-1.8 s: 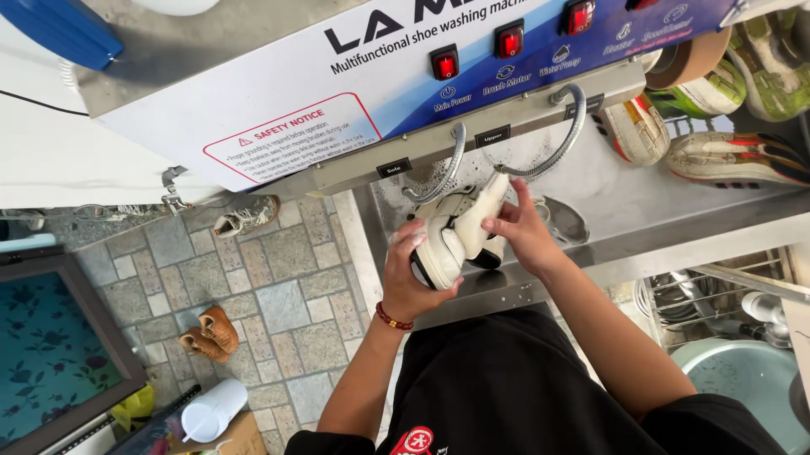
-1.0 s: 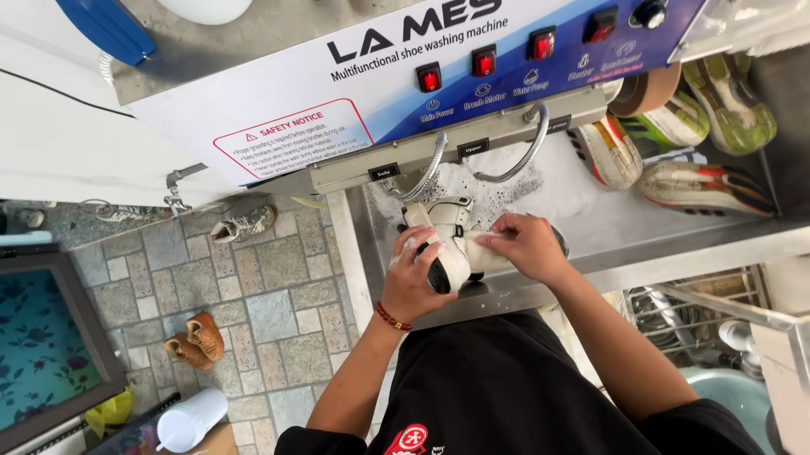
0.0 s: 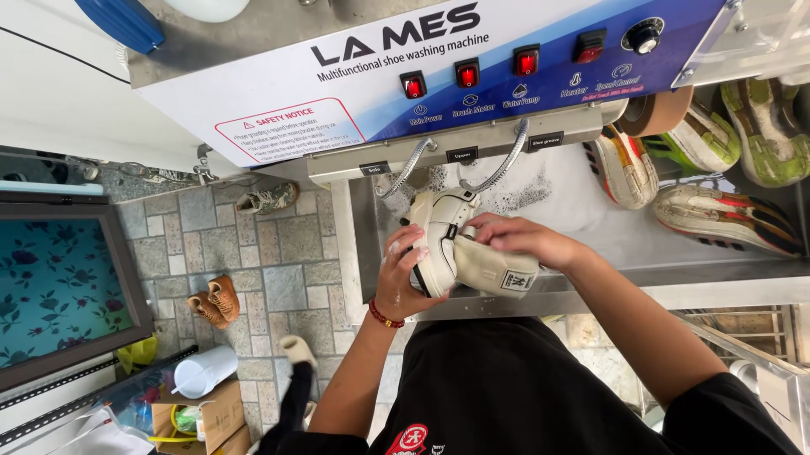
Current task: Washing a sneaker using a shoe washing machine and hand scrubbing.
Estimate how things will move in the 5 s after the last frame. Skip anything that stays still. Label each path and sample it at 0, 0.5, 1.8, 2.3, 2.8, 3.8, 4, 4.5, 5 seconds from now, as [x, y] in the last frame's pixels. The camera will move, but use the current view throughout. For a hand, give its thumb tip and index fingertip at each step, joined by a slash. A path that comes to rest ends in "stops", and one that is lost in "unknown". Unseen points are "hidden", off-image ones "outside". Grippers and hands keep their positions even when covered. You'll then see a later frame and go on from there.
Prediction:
cream sneaker with black sole: [449, 243] [454, 244] [434, 238] [419, 239] [422, 240] [426, 241] [433, 248] [436, 240] [452, 221]
left hand: [454, 285]/[427, 251] [451, 268]/[411, 226] [428, 262]/[405, 216] [413, 260]/[391, 211] [410, 261]/[392, 213] [409, 275]/[391, 233] [418, 298]/[406, 259] [419, 306]/[407, 279] [441, 236]/[438, 208]
right hand: [494, 248]/[479, 249] [520, 215]/[482, 220] [450, 245]/[450, 224] [438, 245]/[433, 223] [443, 248]/[439, 225] [458, 253]/[459, 236] [489, 219]/[477, 225] [474, 226]/[466, 215] [457, 225]/[462, 209]

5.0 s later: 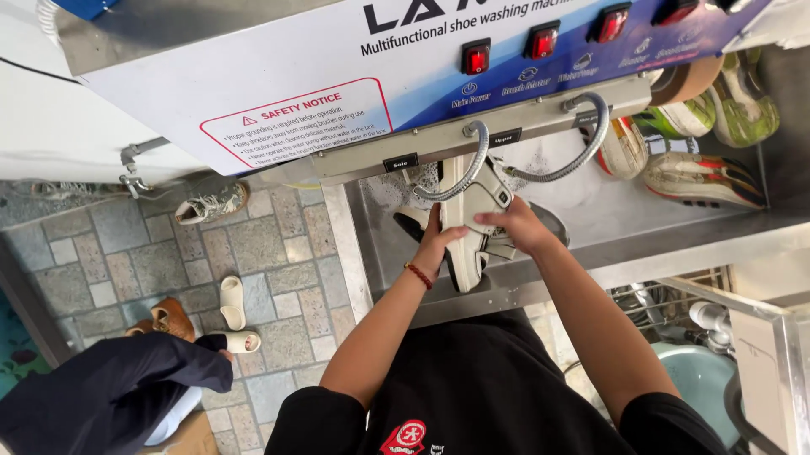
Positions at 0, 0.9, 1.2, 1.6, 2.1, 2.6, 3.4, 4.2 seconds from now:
cream sneaker with black sole: [471, 215] [482, 201] [481, 199] [480, 198] [483, 193] [479, 184] [476, 182] [486, 180]
left hand: [464, 233]/[447, 199] [466, 185]/[462, 174] [469, 182]/[465, 175] [468, 177]/[460, 165] [468, 177]/[464, 165] [469, 174]/[463, 166] [491, 186]/[470, 169] [493, 172]/[466, 165]
right hand: [480, 219]/[479, 200] [504, 161]/[489, 159] [508, 156]/[494, 151] [503, 168]/[494, 156] [504, 172]/[493, 154] [496, 163]/[490, 149] [499, 152]/[491, 148] [501, 150]/[494, 150]

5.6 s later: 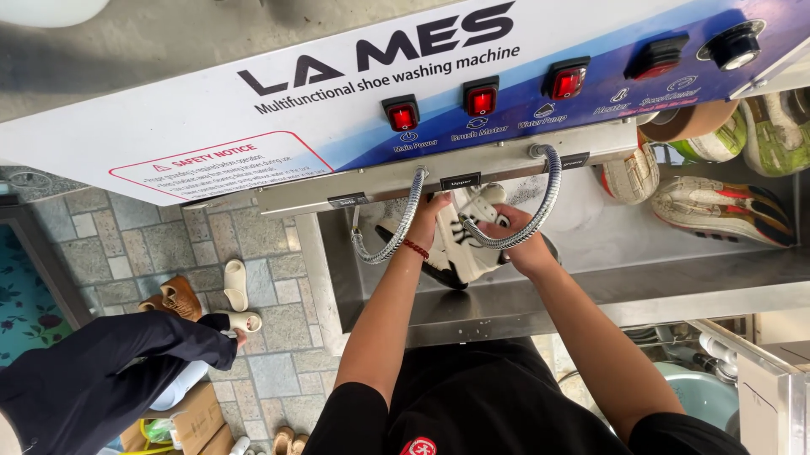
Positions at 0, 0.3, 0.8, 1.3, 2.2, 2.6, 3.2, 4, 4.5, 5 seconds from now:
cream sneaker with black sole: [468, 230] [463, 230] [452, 219] [452, 213] [460, 200] [456, 208] [460, 215] [456, 222] [453, 215] [452, 223]
left hand: [449, 196]/[442, 180] [438, 200]/[447, 193] [432, 199]/[435, 189] [440, 205]/[427, 185] [453, 191]/[450, 180] [450, 194]/[438, 180] [462, 189]/[458, 179] [431, 192]/[431, 182] [426, 189]/[426, 181] [425, 188]/[424, 180]
right hand: [481, 227]/[479, 222] [477, 211]/[472, 197] [472, 210]/[474, 203] [470, 206]/[464, 185] [467, 190]/[468, 167] [471, 199]/[470, 186] [482, 212]/[480, 197] [486, 200]/[481, 186] [453, 210]/[449, 195] [437, 202]/[441, 187]

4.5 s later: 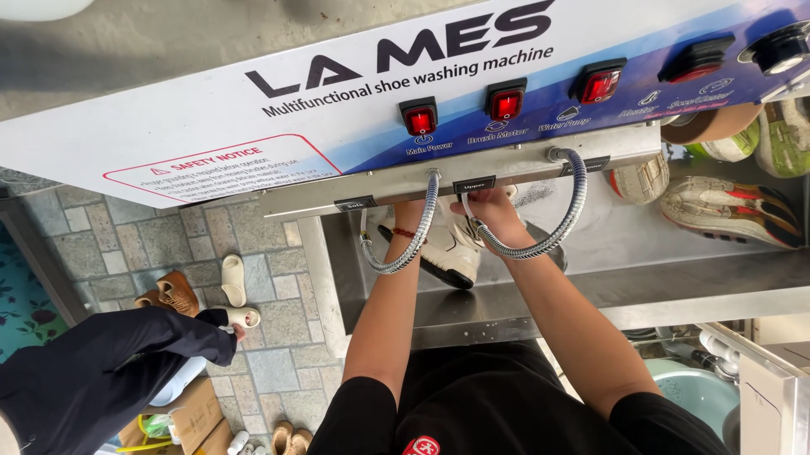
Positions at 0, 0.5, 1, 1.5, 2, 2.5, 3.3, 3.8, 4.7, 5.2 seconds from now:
cream sneaker with black sole: [456, 210] [454, 218] [457, 239] [459, 233] [454, 244] [475, 243] [453, 237] [472, 261] [471, 281] [529, 262]
left hand: [428, 182]/[428, 175] [426, 181]/[426, 173] [434, 200]/[438, 189] [422, 182]/[430, 180] [446, 227]/[426, 191] [441, 216]/[442, 191] [417, 192]/[432, 191] [425, 237]/[420, 216] [417, 262]/[400, 228] [484, 290]/[469, 232]
right hand: [456, 206]/[453, 189] [441, 197]/[445, 181] [479, 182]/[473, 172] [477, 190]/[472, 179] [484, 201]/[476, 191] [494, 210]/[478, 208] [483, 189]/[476, 181] [491, 229]/[479, 229] [476, 233]/[470, 227] [556, 214]/[539, 218]

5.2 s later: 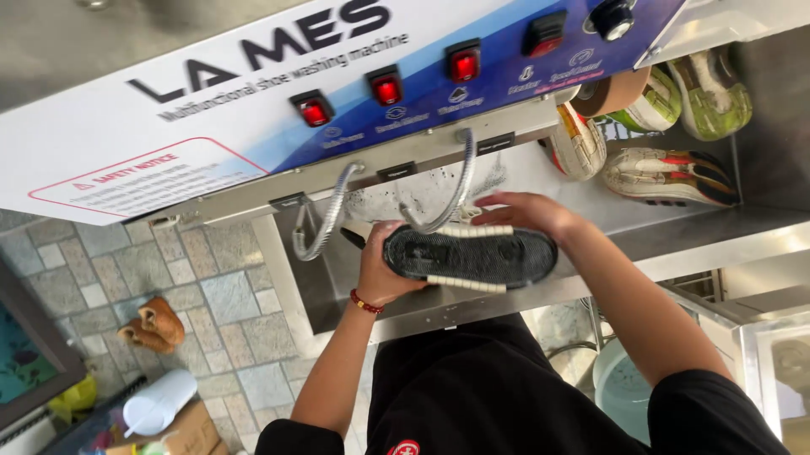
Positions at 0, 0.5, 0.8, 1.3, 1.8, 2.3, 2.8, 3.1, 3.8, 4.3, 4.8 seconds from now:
cream sneaker with black sole: [471, 253] [489, 201] [484, 194] [490, 192] [497, 184] [503, 211] [487, 196] [482, 194] [449, 209] [472, 203] [513, 183]
left hand: [431, 285]/[406, 230] [452, 236]/[407, 200] [457, 224]/[405, 189] [460, 220]/[419, 189] [469, 221]/[429, 184] [447, 232]/[432, 213] [463, 228]/[420, 183] [452, 216]/[428, 185] [421, 236]/[384, 199] [434, 226]/[403, 189] [466, 214]/[431, 176]
right hand: [492, 204]/[481, 211] [554, 156]/[542, 149] [552, 140]/[539, 137] [563, 136]/[548, 131] [576, 134]/[561, 131] [578, 183]/[566, 178] [558, 148]/[543, 150] [553, 138]/[539, 137] [519, 155]/[507, 155] [556, 148]/[538, 149] [603, 145]/[582, 137]

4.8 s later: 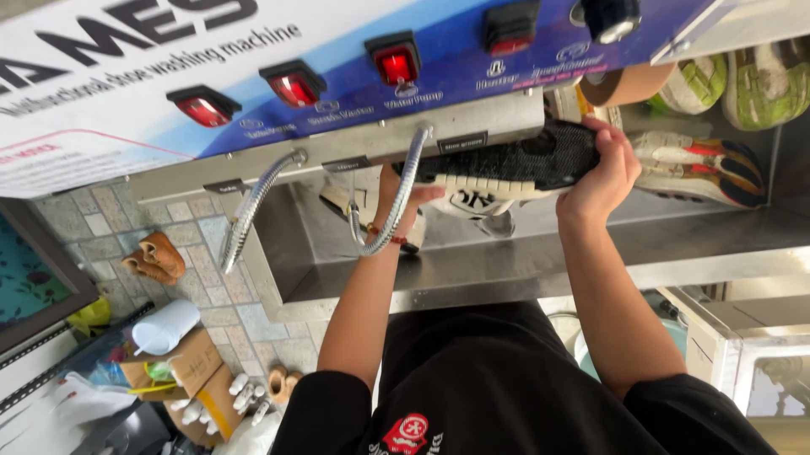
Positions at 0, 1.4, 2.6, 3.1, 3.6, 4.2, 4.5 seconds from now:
cream sneaker with black sole: [499, 171] [485, 201] [525, 162] [507, 164] [510, 161] [523, 187] [518, 185]
left hand: [443, 199]/[414, 149] [446, 245]/[405, 181] [466, 176]/[454, 161] [476, 202]/[439, 161] [463, 178]/[430, 138] [449, 203]/[430, 151] [445, 189]/[436, 165]
right hand: [606, 141]/[585, 127] [580, 158]/[567, 159] [626, 129]/[610, 115] [608, 121]/[585, 106] [606, 123]/[584, 111] [626, 187]/[614, 159] [612, 186]/[605, 159]

